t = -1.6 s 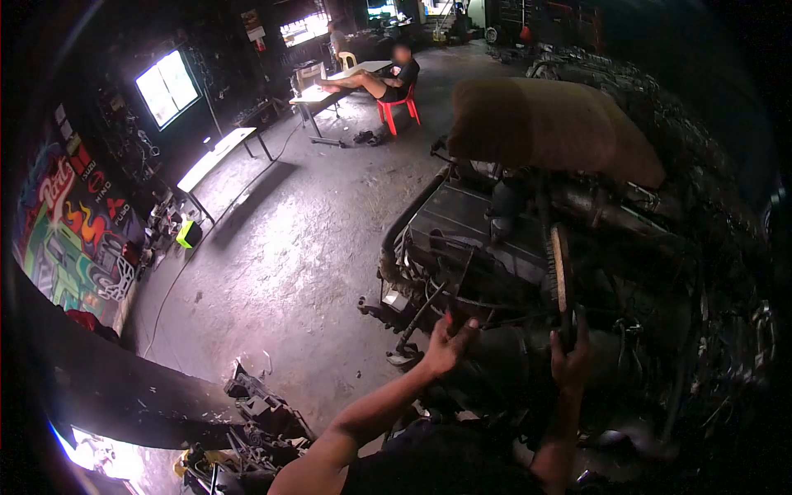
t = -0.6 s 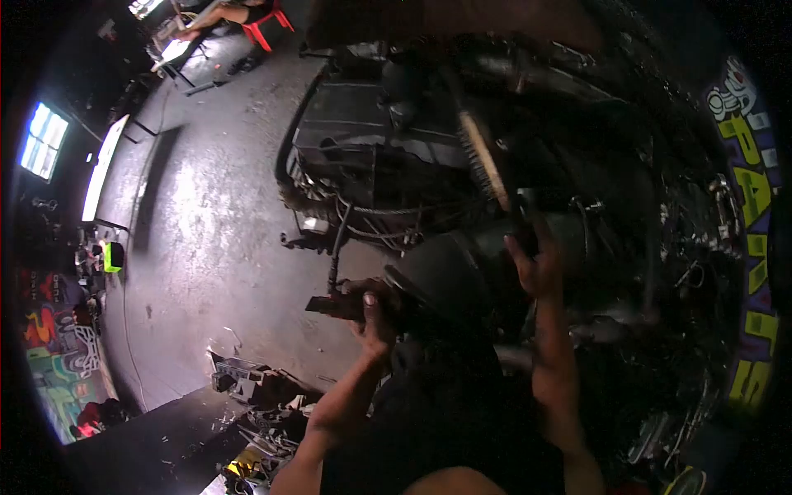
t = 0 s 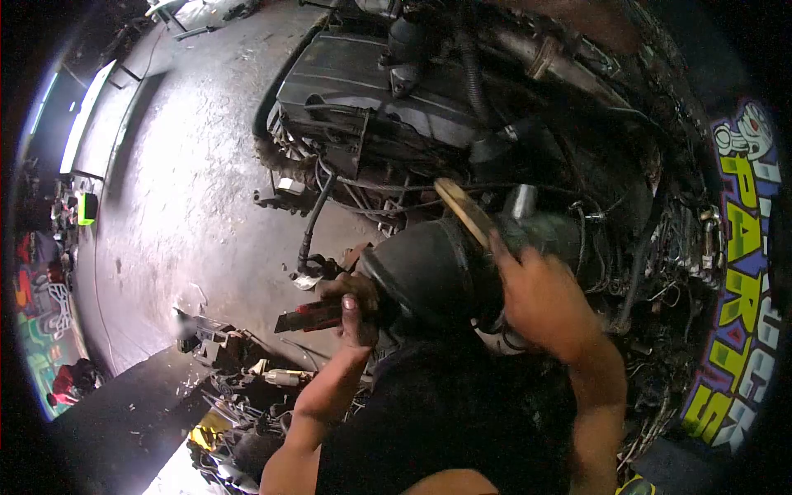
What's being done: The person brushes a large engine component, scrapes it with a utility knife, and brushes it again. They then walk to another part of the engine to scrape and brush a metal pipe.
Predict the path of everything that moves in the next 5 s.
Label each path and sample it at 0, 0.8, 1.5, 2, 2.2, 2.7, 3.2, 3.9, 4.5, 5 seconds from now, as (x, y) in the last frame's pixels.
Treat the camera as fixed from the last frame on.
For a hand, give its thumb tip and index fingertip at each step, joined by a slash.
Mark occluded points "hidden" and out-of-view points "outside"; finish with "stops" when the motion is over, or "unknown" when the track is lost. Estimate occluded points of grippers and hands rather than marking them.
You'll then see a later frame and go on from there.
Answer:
wooden wire brush: (476, 223) (536, 214) (591, 236) (564, 212) (496, 203) (548, 221) (503, 232) (510, 226) (504, 232) (490, 222)
red and black utility knife: (317, 317) (312, 301) (307, 304) (309, 309) (312, 302) stops
left hand: (343, 303)/(342, 269) (341, 291)/(349, 265) (334, 292)/(339, 267) (341, 296)/(350, 289) (340, 290)/(344, 282) (343, 290)/(345, 281) (348, 287)/(346, 282) (349, 289)/(343, 271) (348, 283)/(345, 276) (348, 285)/(347, 280)
right hand: (515, 278)/(500, 240) (603, 266)/(604, 234) (678, 303)/(664, 291) (631, 287)/(624, 288) (568, 230)/(564, 239) (607, 267)/(606, 282) (538, 289)/(539, 290) (546, 288)/(542, 292) (519, 294)/(532, 289) (542, 289)/(536, 293)

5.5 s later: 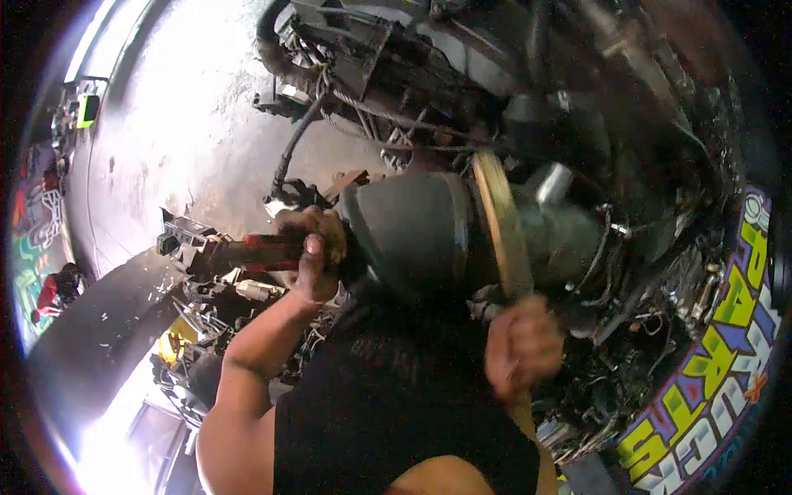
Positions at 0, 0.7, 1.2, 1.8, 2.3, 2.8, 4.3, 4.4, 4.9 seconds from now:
wooden wire brush: (506, 233) (549, 222) (561, 231) (551, 204) (596, 255) (601, 225) (555, 210) (519, 188) (575, 300)
left hand: (308, 251)/(317, 234) (307, 257)/(311, 230) (299, 244)/(315, 226) (308, 252)/(309, 212) (301, 243)/(309, 231) (299, 241)/(308, 230) (299, 245)/(307, 231) (302, 257)/(311, 245) (298, 237)/(304, 227)
right hand: (505, 329)/(503, 337) (565, 332)/(558, 342) (581, 288)/(578, 307) (595, 310)/(579, 296) (627, 330)/(647, 314) (650, 294)/(648, 254) (604, 278)/(585, 219) (582, 256)/(558, 198) (604, 360)/(615, 320)

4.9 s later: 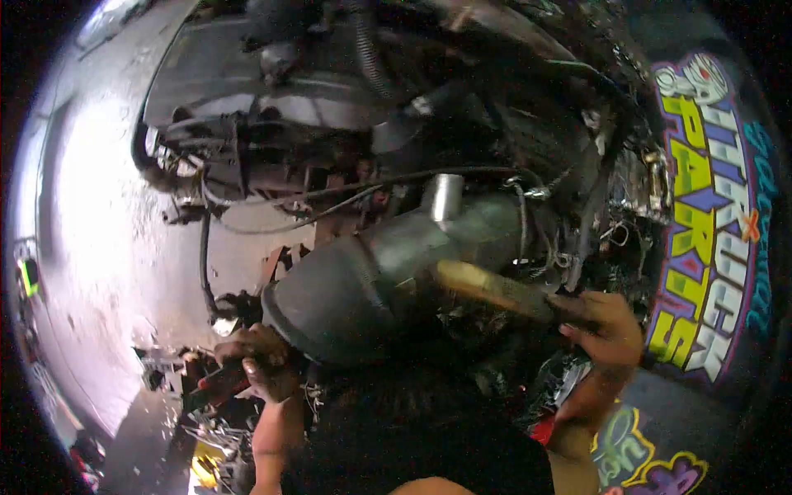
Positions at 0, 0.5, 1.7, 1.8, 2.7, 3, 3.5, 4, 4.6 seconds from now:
wooden wire brush: (510, 293) (457, 293) (524, 309) (518, 309) (552, 338) (541, 292) (556, 266) (545, 299) (509, 292)
red and black utility knife: (220, 386) (212, 369) (311, 323) (305, 304) (343, 311) (297, 291) (296, 290) (327, 298) (334, 296)
left hand: (243, 361)/(245, 347) (245, 337)/(247, 333) (336, 307)/(311, 276) (333, 288)/(303, 264) (372, 292)/(340, 270) (322, 283)/(296, 258) (319, 287)/(301, 260) (349, 287)/(336, 264) (356, 287)/(340, 264)
right hand: (565, 331)/(557, 294) (483, 339)/(486, 308) (525, 339)/(530, 325) (519, 338)/(525, 331) (533, 341)/(533, 337) (526, 304)/(533, 302) (539, 289)/(547, 287) (524, 305)/(528, 306) (496, 299)/(504, 299)

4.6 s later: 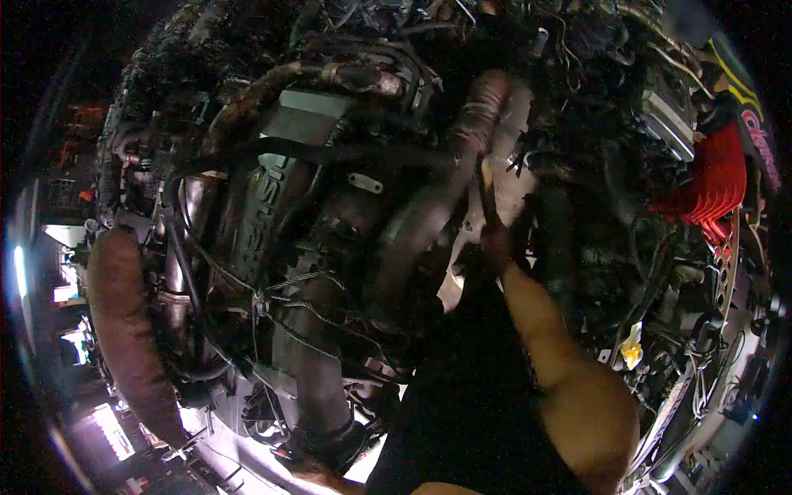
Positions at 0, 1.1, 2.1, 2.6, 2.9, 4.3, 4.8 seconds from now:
wooden wire brush: (488, 198) (495, 176) (402, 186) (380, 196) (385, 213) (360, 179) (339, 203)
left hand: (290, 442)/(278, 442) (291, 446)/(282, 444) (284, 445)/(280, 444) (284, 446)/(284, 446) (284, 444)/(286, 444) (293, 446)/(292, 446) (296, 445)/(294, 449)
right hand: (488, 221)/(495, 206) (484, 199)/(492, 193) (448, 207)/(436, 175) (409, 210)/(381, 194) (432, 233)/(395, 211) (389, 176)/(355, 167) (376, 199)/(351, 189)

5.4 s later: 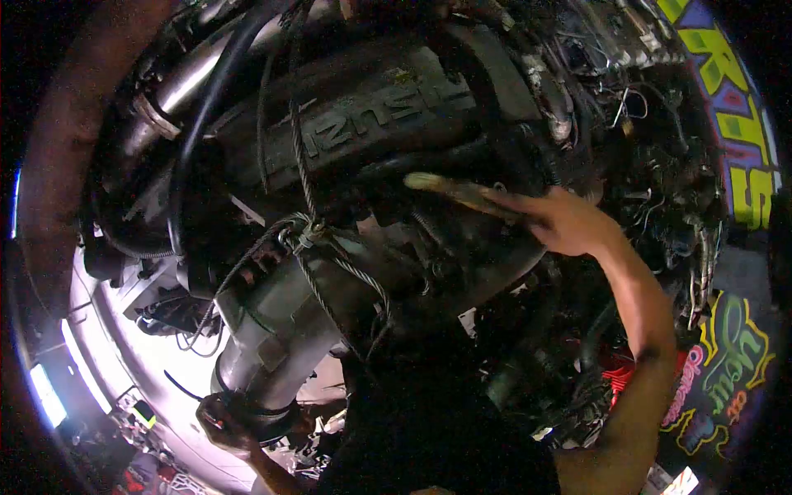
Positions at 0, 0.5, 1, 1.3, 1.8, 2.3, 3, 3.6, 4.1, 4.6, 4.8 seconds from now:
wooden wire brush: (470, 197) (504, 186) (507, 201) (514, 193) (459, 186) (532, 202) (485, 194) (502, 217) (577, 290) (508, 216) (517, 266)
right hand: (538, 219)/(501, 191) (564, 221)/(525, 188) (562, 233)/(528, 200) (561, 213)/(520, 181) (520, 195)/(469, 175) (579, 223)/(546, 197) (504, 265)/(505, 231) (509, 268)/(511, 242) (569, 342)/(583, 313) (518, 270)/(520, 243) (524, 323)/(528, 294)

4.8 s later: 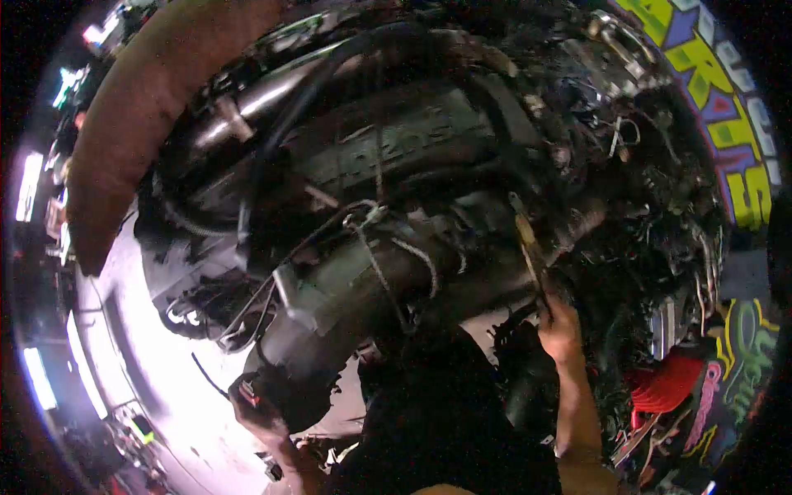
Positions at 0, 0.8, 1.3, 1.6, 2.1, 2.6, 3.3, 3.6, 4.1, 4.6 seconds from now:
wooden wire brush: (532, 256) (544, 255) (545, 247) (338, 307) (301, 312) (332, 368) (380, 327) (363, 293) (342, 315) (362, 304)
red and black utility knife: (250, 395) (244, 403) (224, 403) (206, 387) (206, 387) (200, 391) (207, 388) (197, 391) (196, 393) (223, 372)
left hand: (256, 382)/(249, 375) (245, 389)/(240, 384) (232, 387)/(230, 382) (219, 381)/(218, 376) (223, 387)/(215, 382) (220, 386)/(212, 380) (227, 381)/(219, 366) (215, 383)/(211, 377) (214, 384)/(210, 380) (239, 386)/(213, 362)
right hand: (543, 307)/(544, 277) (512, 291)/(535, 264) (535, 311)/(554, 285) (369, 356)/(358, 330) (326, 357)/(308, 321) (352, 407)/(334, 382) (398, 371)/(400, 346) (382, 338)/(376, 304) (364, 357)/(353, 328) (368, 349)/(381, 316)

